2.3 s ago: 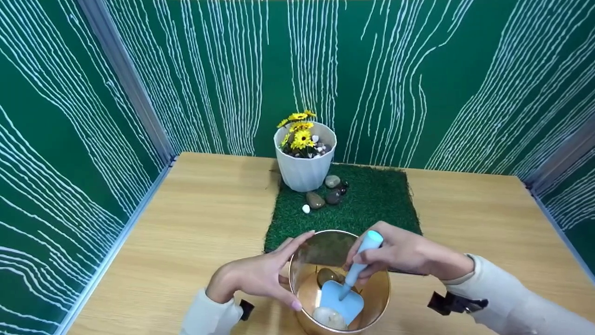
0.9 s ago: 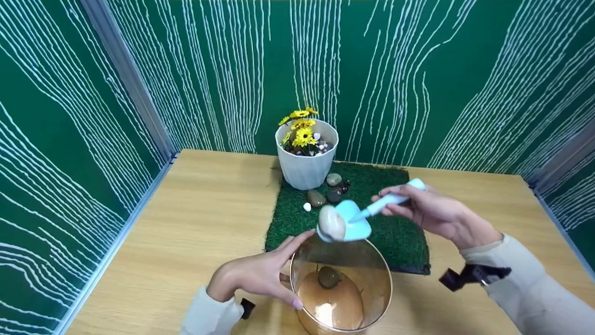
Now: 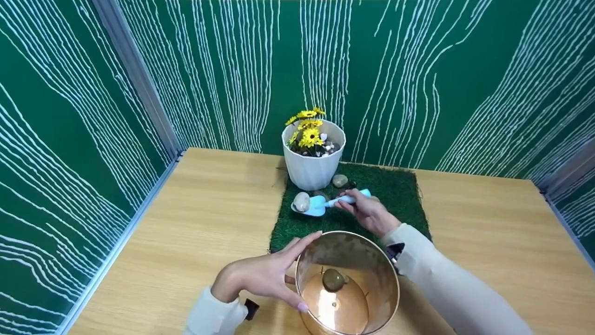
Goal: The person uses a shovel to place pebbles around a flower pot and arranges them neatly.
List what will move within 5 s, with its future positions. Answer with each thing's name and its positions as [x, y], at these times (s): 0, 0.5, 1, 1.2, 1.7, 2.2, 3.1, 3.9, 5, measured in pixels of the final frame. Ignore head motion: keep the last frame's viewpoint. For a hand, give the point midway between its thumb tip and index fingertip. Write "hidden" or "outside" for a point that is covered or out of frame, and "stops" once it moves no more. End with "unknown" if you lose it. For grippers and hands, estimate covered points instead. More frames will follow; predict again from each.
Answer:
light blue shovel: [328, 204] [327, 206] [338, 212] [356, 211] [379, 240] [352, 260] [345, 285] [347, 299] [346, 299]
round olive-brown pebble: [333, 280] [333, 280] [333, 280] [333, 280] [333, 280] [333, 280] [332, 308] [336, 326] [335, 331]
right hand: [356, 192] [354, 192] [369, 197] [386, 194] [405, 222] [361, 263] [356, 283] [355, 295] [353, 287]

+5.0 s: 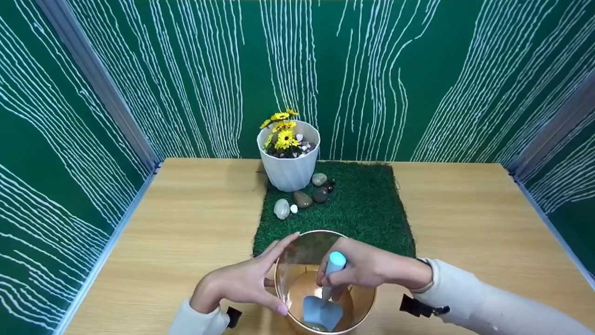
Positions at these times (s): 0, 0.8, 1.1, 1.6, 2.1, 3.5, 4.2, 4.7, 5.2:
light blue shovel: [326, 295] [335, 287] [339, 281] [344, 278] [358, 249] [347, 207] [369, 201] [383, 208] [348, 266]
round olive-brown pebble: [316, 328] [314, 321] [314, 318] [315, 313] [325, 274] [317, 209] stops
right hand: [332, 283] [349, 262] [355, 257] [363, 251] [384, 222] [373, 193] [394, 182] [412, 188] [359, 271]

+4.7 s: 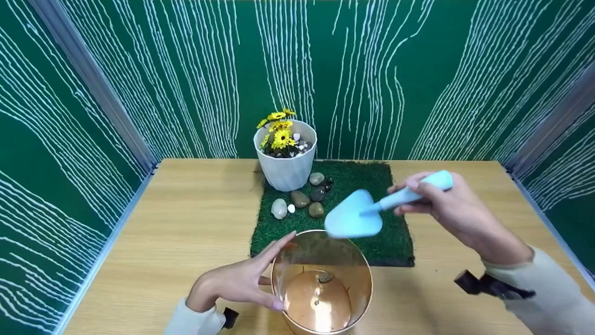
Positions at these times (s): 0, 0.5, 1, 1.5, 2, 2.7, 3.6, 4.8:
light blue shovel: [379, 207] [344, 265] [332, 276] [331, 278] [333, 282] [338, 302] [332, 286] [328, 291]
right hand: [408, 186] [355, 271] [341, 290] [340, 291] [340, 295] [347, 301] [338, 281] [337, 272]

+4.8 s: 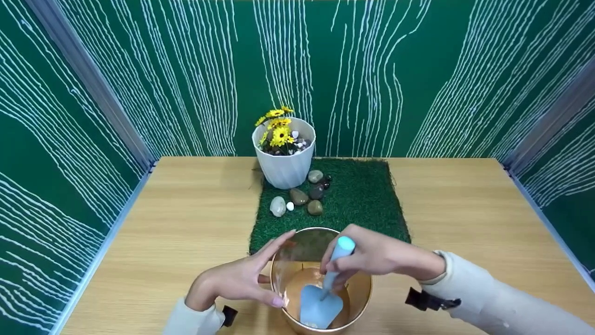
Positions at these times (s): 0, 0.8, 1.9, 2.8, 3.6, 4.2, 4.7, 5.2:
light blue shovel: [327, 288] [341, 260] [365, 193] [364, 193] [395, 209] [404, 217] [411, 219] [429, 217]
transparent amber container: [321, 282] [322, 282] [321, 282] [321, 281] [321, 282] [304, 276] [294, 276] [294, 276]
small flat beige pebble: hidden [308, 295] [331, 197] [326, 202] stops
left hand: [305, 258] [304, 258] [304, 257] [302, 255] [300, 248] [283, 243] [272, 244] [272, 245]
right hand: [336, 269] [365, 226] [392, 177] [381, 189] [411, 208] [420, 217] [428, 218] [442, 220]

